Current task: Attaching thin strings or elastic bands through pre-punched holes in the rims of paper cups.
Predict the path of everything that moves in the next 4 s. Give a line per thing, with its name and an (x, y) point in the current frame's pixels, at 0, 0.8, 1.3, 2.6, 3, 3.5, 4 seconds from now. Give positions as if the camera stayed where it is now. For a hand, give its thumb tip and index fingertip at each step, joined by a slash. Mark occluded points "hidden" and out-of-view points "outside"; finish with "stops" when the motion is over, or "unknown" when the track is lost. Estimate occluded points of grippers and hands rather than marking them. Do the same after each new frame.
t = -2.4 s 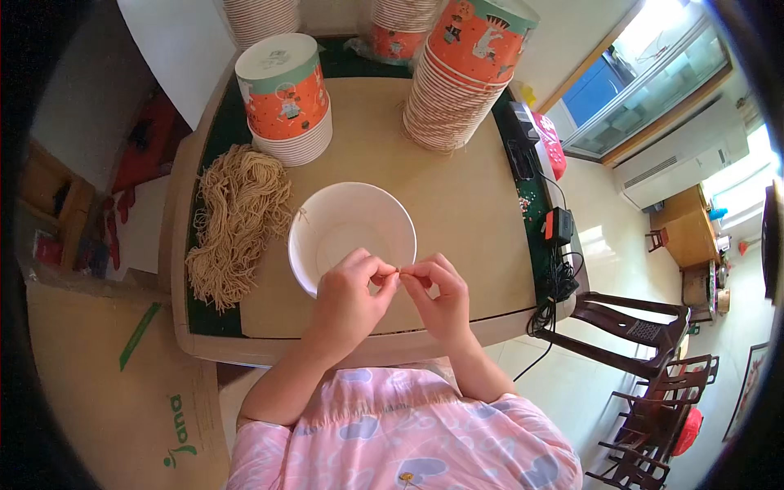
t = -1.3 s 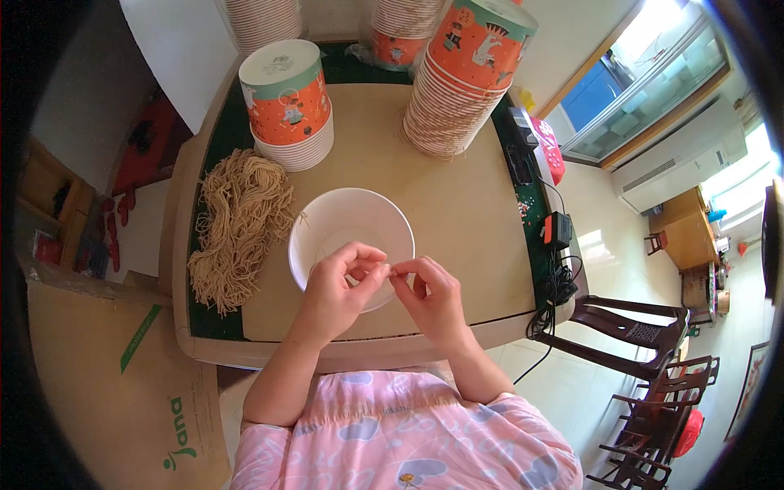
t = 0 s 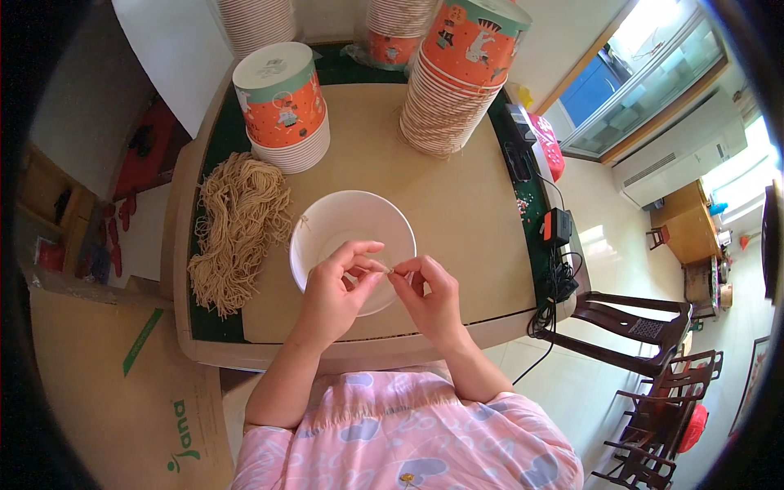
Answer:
orange and green paper cup: (353, 249) (352, 250) (348, 263) (351, 256) (362, 260) (378, 282) (599, 89)
thin beige string: (385, 272) (382, 273) (386, 279) (313, 271) (364, 202) hidden hidden
left hand: (378, 273)/(380, 250) (376, 266)/(376, 271) (380, 264)/(383, 274) (412, 278)/(417, 282) (311, 213)/(314, 201) (332, 245)/(328, 239) outside
right hand: (393, 278)/(397, 274) (395, 278)/(390, 271) (397, 277)/(393, 271) (418, 271)/(423, 259) (400, 200)/(397, 202) (396, 233)/(387, 229) (656, 78)/(656, 68)

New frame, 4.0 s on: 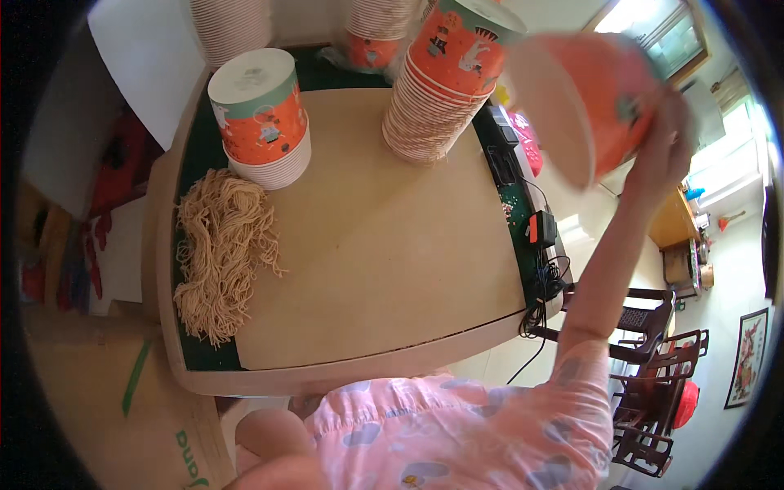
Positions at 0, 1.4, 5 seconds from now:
orange and green paper cup: (586, 105) (449, 57) (468, 59)
right hand: (642, 96)/(642, 85) (460, 30)/(467, 17) (246, 439)/(164, 385)

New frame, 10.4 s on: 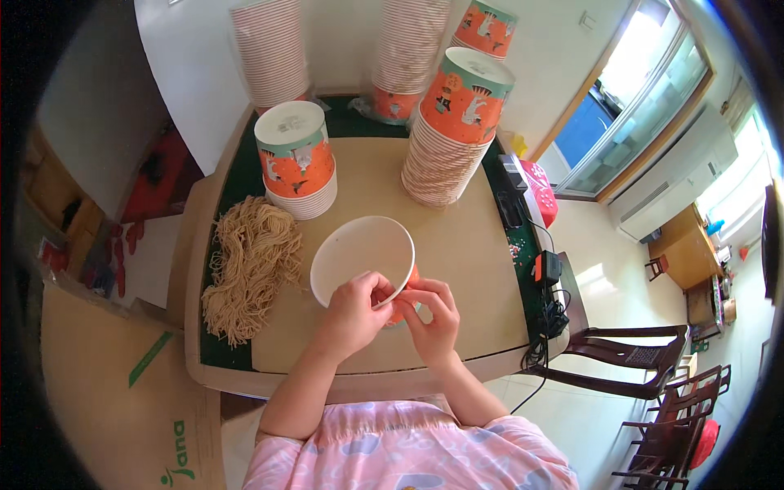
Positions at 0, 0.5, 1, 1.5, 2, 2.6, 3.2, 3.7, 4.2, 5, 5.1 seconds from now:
thin beige string: hidden hidden hidden hidden hidden (320, 329) (320, 323) (381, 337) (373, 318) (384, 330) (403, 355)
left hand: (391, 303)/(390, 294) (380, 311)/(383, 303) (323, 316)/(331, 302) (352, 315)/(350, 305) (298, 297)/(297, 293) (374, 391)/(371, 386) (355, 361)/(349, 349) (261, 299)/(261, 293) (378, 358)/(372, 320) (224, 278)/(218, 271) (228, 279)/(221, 269)
right hand: (400, 305)/(405, 293) (435, 292)/(439, 289) (490, 281)/(491, 275) (471, 285)/(470, 278) (450, 307)/(450, 297) (378, 374)/(364, 370) (364, 366)/(363, 357) (587, 355)/(580, 357) (381, 319)/(382, 321) (604, 316)/(599, 321) (592, 321)/(587, 325)

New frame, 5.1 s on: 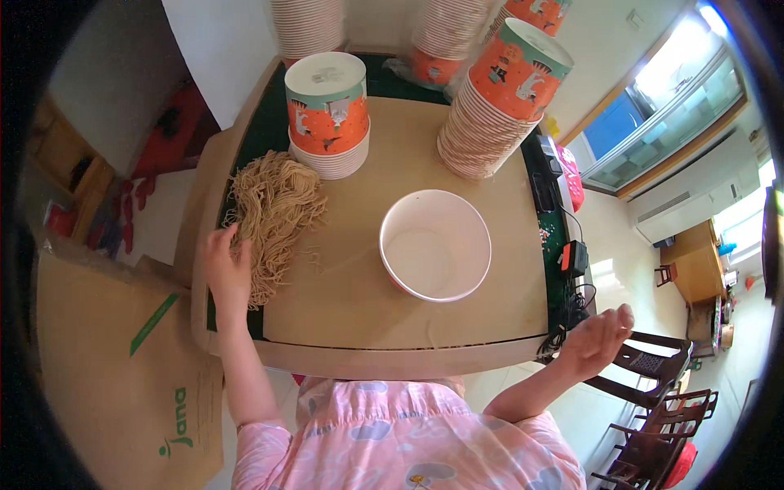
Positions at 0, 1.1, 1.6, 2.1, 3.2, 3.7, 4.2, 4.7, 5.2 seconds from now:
orange and green paper cup: (435, 245) (435, 245) (435, 245) (435, 245) (411, 237) (402, 253) (380, 264) stops
thin beige string: (431, 336) (434, 335) (435, 335) (434, 332) (436, 332) (430, 333) (429, 334) (432, 294) (421, 284)
left hand: (245, 240)/(238, 229) (409, 327)/(393, 333) (407, 328)/(399, 332) (413, 330)/(411, 327) (406, 285)/(418, 278) (411, 307)/(418, 299) (426, 294)/(423, 290) (424, 293)/(423, 281) (408, 270)/(415, 252)
right hand: (622, 325)/(618, 329) (409, 338)/(412, 335) (413, 336)/(415, 333) (421, 335)/(425, 330) (441, 285)/(445, 283) (434, 300)/(436, 298) (434, 297)/(436, 291) (430, 297)/(440, 264) (428, 289)/(431, 275)

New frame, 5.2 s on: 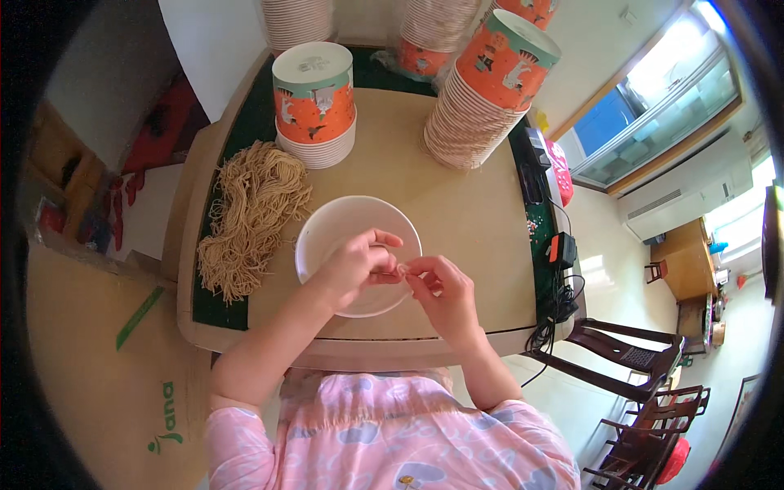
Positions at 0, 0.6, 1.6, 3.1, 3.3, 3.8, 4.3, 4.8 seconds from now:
thin beige string: (403, 272) (410, 301) (425, 307) (386, 319) (397, 320) (415, 319) stops
left hand: (390, 258)/(397, 240) (405, 273)/(408, 284) (398, 257)/(402, 262) (410, 279)/(409, 287) (414, 283)/(411, 287) (412, 295)/(413, 292) (407, 291)/(407, 288) (404, 287)/(405, 283)
right hand: (410, 278)/(413, 263) (414, 279)/(417, 273) (417, 278)/(417, 273) (406, 293)/(408, 289) (417, 282)/(423, 277) (419, 286)/(416, 283) stops

